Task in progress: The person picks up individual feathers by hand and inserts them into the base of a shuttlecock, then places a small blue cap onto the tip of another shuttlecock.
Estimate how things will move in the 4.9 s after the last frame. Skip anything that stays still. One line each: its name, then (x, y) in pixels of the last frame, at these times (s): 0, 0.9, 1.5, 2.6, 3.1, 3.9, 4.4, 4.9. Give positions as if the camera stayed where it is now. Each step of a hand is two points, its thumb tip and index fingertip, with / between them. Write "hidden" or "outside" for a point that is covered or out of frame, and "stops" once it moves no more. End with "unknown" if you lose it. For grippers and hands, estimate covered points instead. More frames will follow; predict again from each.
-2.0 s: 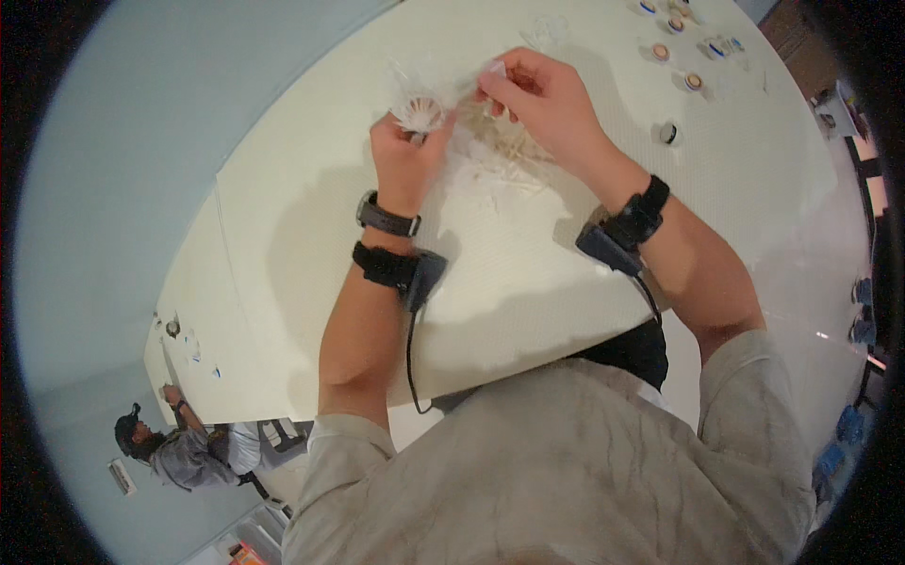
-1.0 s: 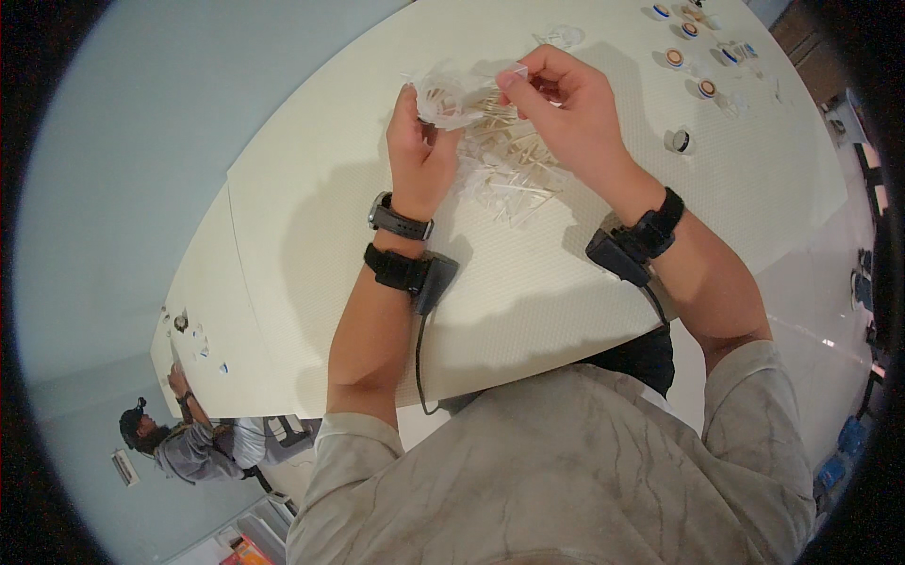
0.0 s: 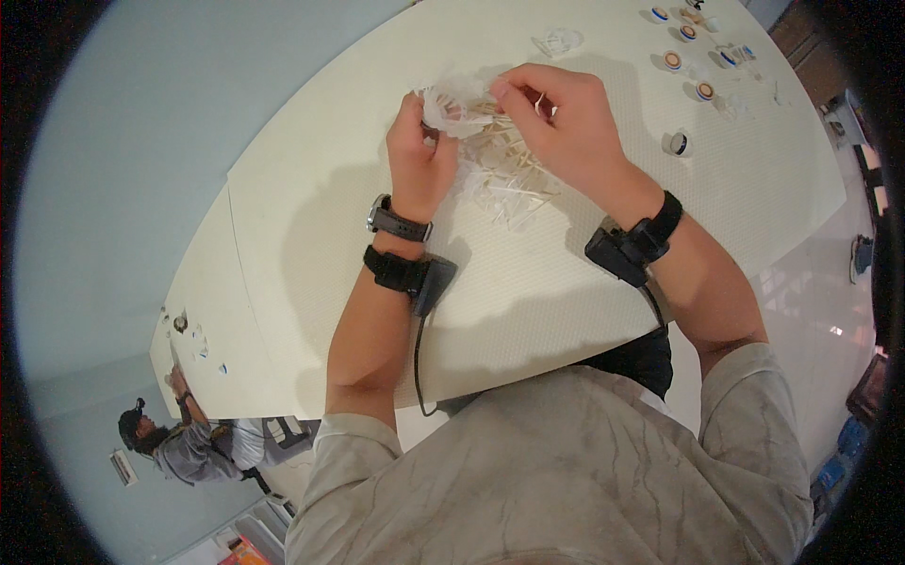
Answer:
white feather shuttlecock with blue band: (454, 109) (459, 117) (430, 99) (431, 90) (431, 89) (467, 110) (454, 123) (453, 124)
white feather: hidden hidden hidden (512, 102) (486, 94) (525, 71) (503, 95) (502, 95)
left hand: (454, 121)/(444, 101) (455, 124)/(453, 105) (447, 106)/(435, 96) (455, 100)/(438, 100) (464, 95)/(450, 96) (493, 121)/(476, 104) (475, 133)/(468, 113) (479, 132)/(470, 112)
right hand: (497, 91)/(499, 90) (489, 106)/(491, 104) (506, 94)/(507, 75) (509, 114)/(508, 104) (498, 105)/(501, 101) (518, 80)/(527, 88) (502, 100)/(494, 101) (495, 114)/(485, 107)

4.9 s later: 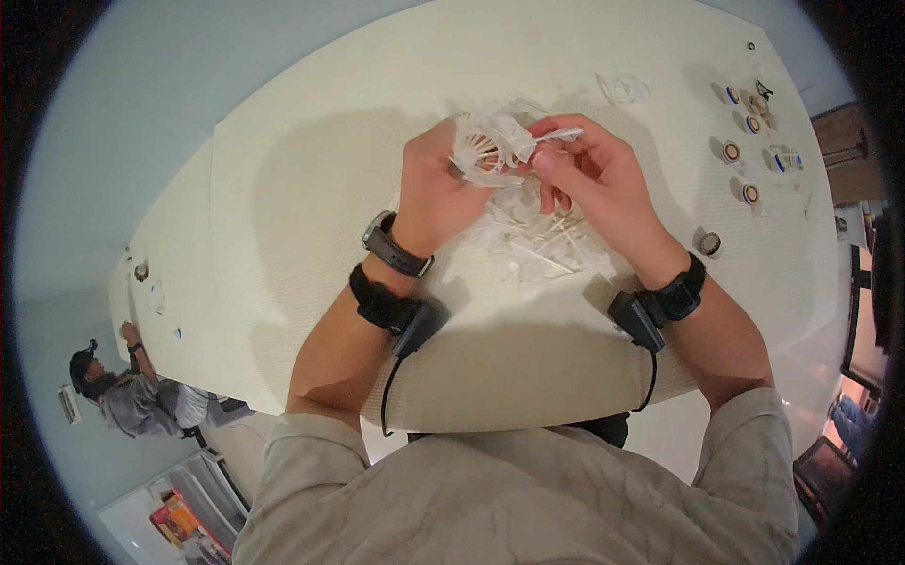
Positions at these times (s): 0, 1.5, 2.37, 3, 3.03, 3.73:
left hand: (512, 166)/(509, 141) (482, 161)/(492, 124) (498, 159)/(498, 141) (468, 165)/(488, 136) (468, 166)/(488, 136) (490, 159)/(496, 136)
right hand: (538, 156)/(528, 140) (558, 141)/(545, 137) (551, 155)/(545, 146) (551, 161)/(545, 147) stops

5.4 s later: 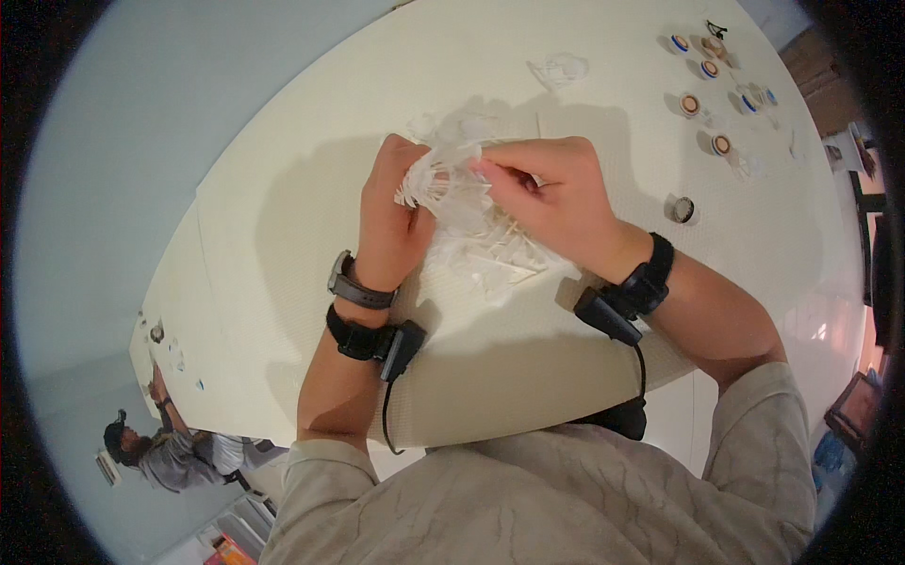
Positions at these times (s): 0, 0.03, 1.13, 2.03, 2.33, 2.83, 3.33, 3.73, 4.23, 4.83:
white feather shuttlecock with blue band: (441, 181) (441, 181) (368, 138) (390, 135) (395, 141) (417, 146) (421, 141) (456, 161) (443, 152) (443, 150)
white feather: hidden hidden hidden (504, 112) (506, 111) (477, 147) (503, 123) (509, 133) (518, 119) (516, 121)
left hand: (426, 192)/(433, 155) (426, 193)/(432, 155) (396, 141)/(387, 128) (421, 146)/(407, 131) (428, 148)/(411, 126) (469, 177)/(441, 141) (454, 165)/(433, 143) (462, 191)/(450, 162) (434, 178)/(423, 141) (434, 181)/(425, 143)
right hand: (481, 174)/(480, 164) (481, 173)/(479, 164) (538, 118)/(518, 101) (507, 124)/(507, 113) (509, 124)/(507, 110) (493, 160)/(495, 151) (500, 144)/(502, 136) (505, 147)/(498, 141) (514, 121)/(514, 131) (515, 126)/(512, 134)

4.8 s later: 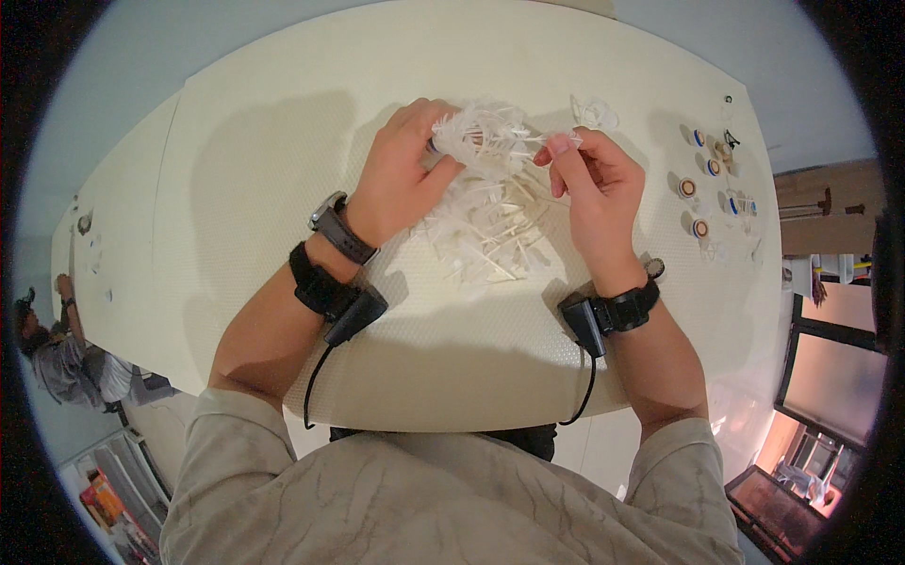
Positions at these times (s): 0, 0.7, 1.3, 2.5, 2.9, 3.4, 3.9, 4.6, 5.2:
white feather shuttlecock with blue band: (471, 136) (477, 142) (480, 150) (485, 148) (485, 157) stops
white feather: (554, 140) (548, 145) (533, 150) (519, 150) (518, 153) (517, 158) (516, 158) (512, 160) (505, 161)
left hand: (448, 160)/(458, 122) (452, 159)/(470, 123) (453, 163)/(476, 123) (442, 163)/(463, 132) (450, 168)/(467, 140) (435, 171)/(459, 134) (440, 168)/(455, 135) (445, 171)/(455, 140) (443, 169)/(460, 141)
right hand: (553, 143)/(544, 149) (543, 152)/(549, 153) (534, 159)/(533, 154) (527, 157)/(516, 162) (528, 161)/(519, 174) (523, 165)/(523, 182) (522, 166)/(520, 172) (519, 170)/(514, 170) (516, 170)/(516, 176)

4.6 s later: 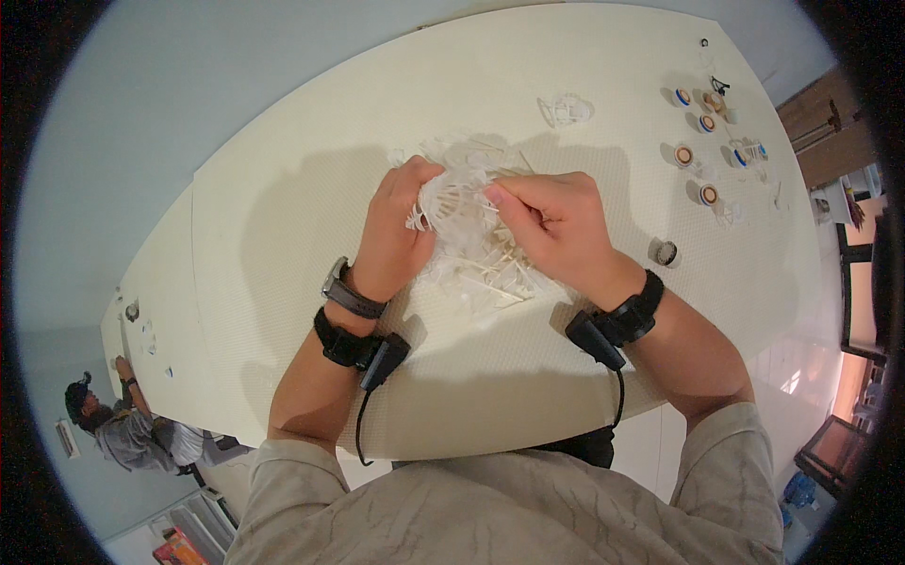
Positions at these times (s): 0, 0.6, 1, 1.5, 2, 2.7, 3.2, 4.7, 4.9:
white feather shuttlecock with blue band: (451, 202) (452, 202) (461, 177) (642, 55) stops
blue-banded cork base: (708, 195) (708, 195) (708, 195) (708, 195) (708, 195) (712, 185) (715, 179) (555, 306) (542, 347)
blue-banded cork base: (684, 157) (684, 157) (684, 157) (684, 157) (684, 157) (684, 157) (684, 157) (578, 270) hidden
left hand: (439, 210)/(437, 180) (436, 209)/(441, 180) (444, 196)/(438, 152) (431, 179)/(416, 135) (424, 171)/(417, 142) (429, 164)/(428, 146) (433, 162)/(430, 147) (583, 339)/(580, 320) (581, 304)/(560, 339)
right hand: (492, 197)/(491, 197) (490, 197)/(496, 201) (507, 170)/(490, 176) (555, 131)/(537, 100) (521, 166)/(504, 162) (576, 144)/(582, 127) (708, 191)/(719, 170) (565, 317)/(547, 294) (563, 340)/(556, 299)

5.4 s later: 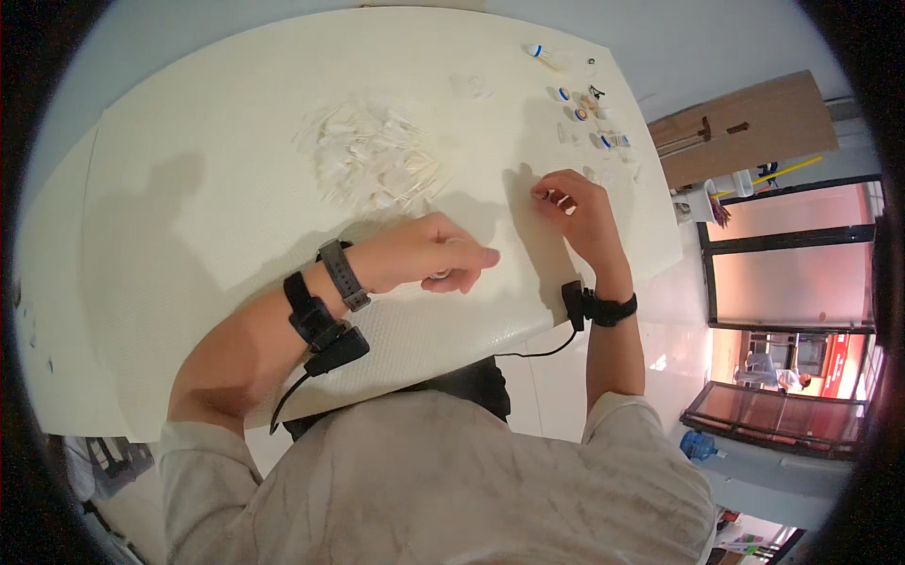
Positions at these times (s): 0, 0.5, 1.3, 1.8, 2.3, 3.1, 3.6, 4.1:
blue-banded cork base: (441, 274) (446, 259) (454, 238) (455, 239) (453, 240) (448, 229) (445, 221) (437, 223)
blue-banded cork base: (578, 114) hidden hidden hidden hidden (476, 140) (450, 211) (444, 213)
blue-banded cork base: (602, 141) (602, 141) (602, 141) (607, 139) (607, 134) (503, 125) (464, 177) (457, 178)
black-banded cork base: (543, 196) (501, 147) (501, 147) (501, 147) (501, 147) hidden hidden hidden
left hand: (494, 255)/(453, 287) (487, 266)/(449, 284) (486, 259)/(445, 280) (480, 263)/(440, 277) (479, 264)/(438, 277) (481, 217)/(447, 262) (438, 161)/(454, 224) (436, 162)/(447, 223)
right hand: (538, 203)/(538, 190) (540, 87)/(551, 91) (614, 122)/(622, 118) (608, 128)/(613, 130) (593, 144)/(599, 138) (481, 142)/(471, 129) (456, 212)/(446, 193) (447, 217)/(430, 189)

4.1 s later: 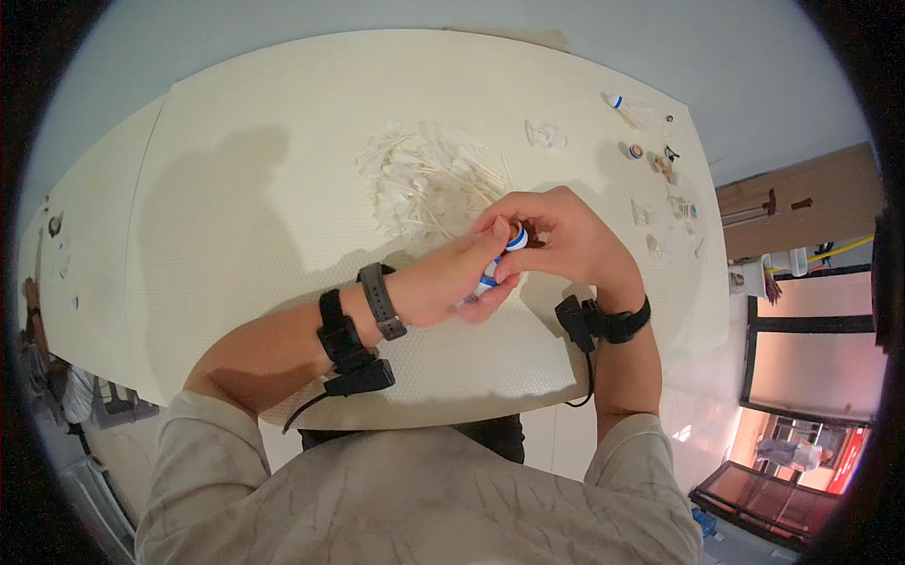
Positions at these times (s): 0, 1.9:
right hand: (498, 272)/(486, 239) (531, 214)/(531, 200)

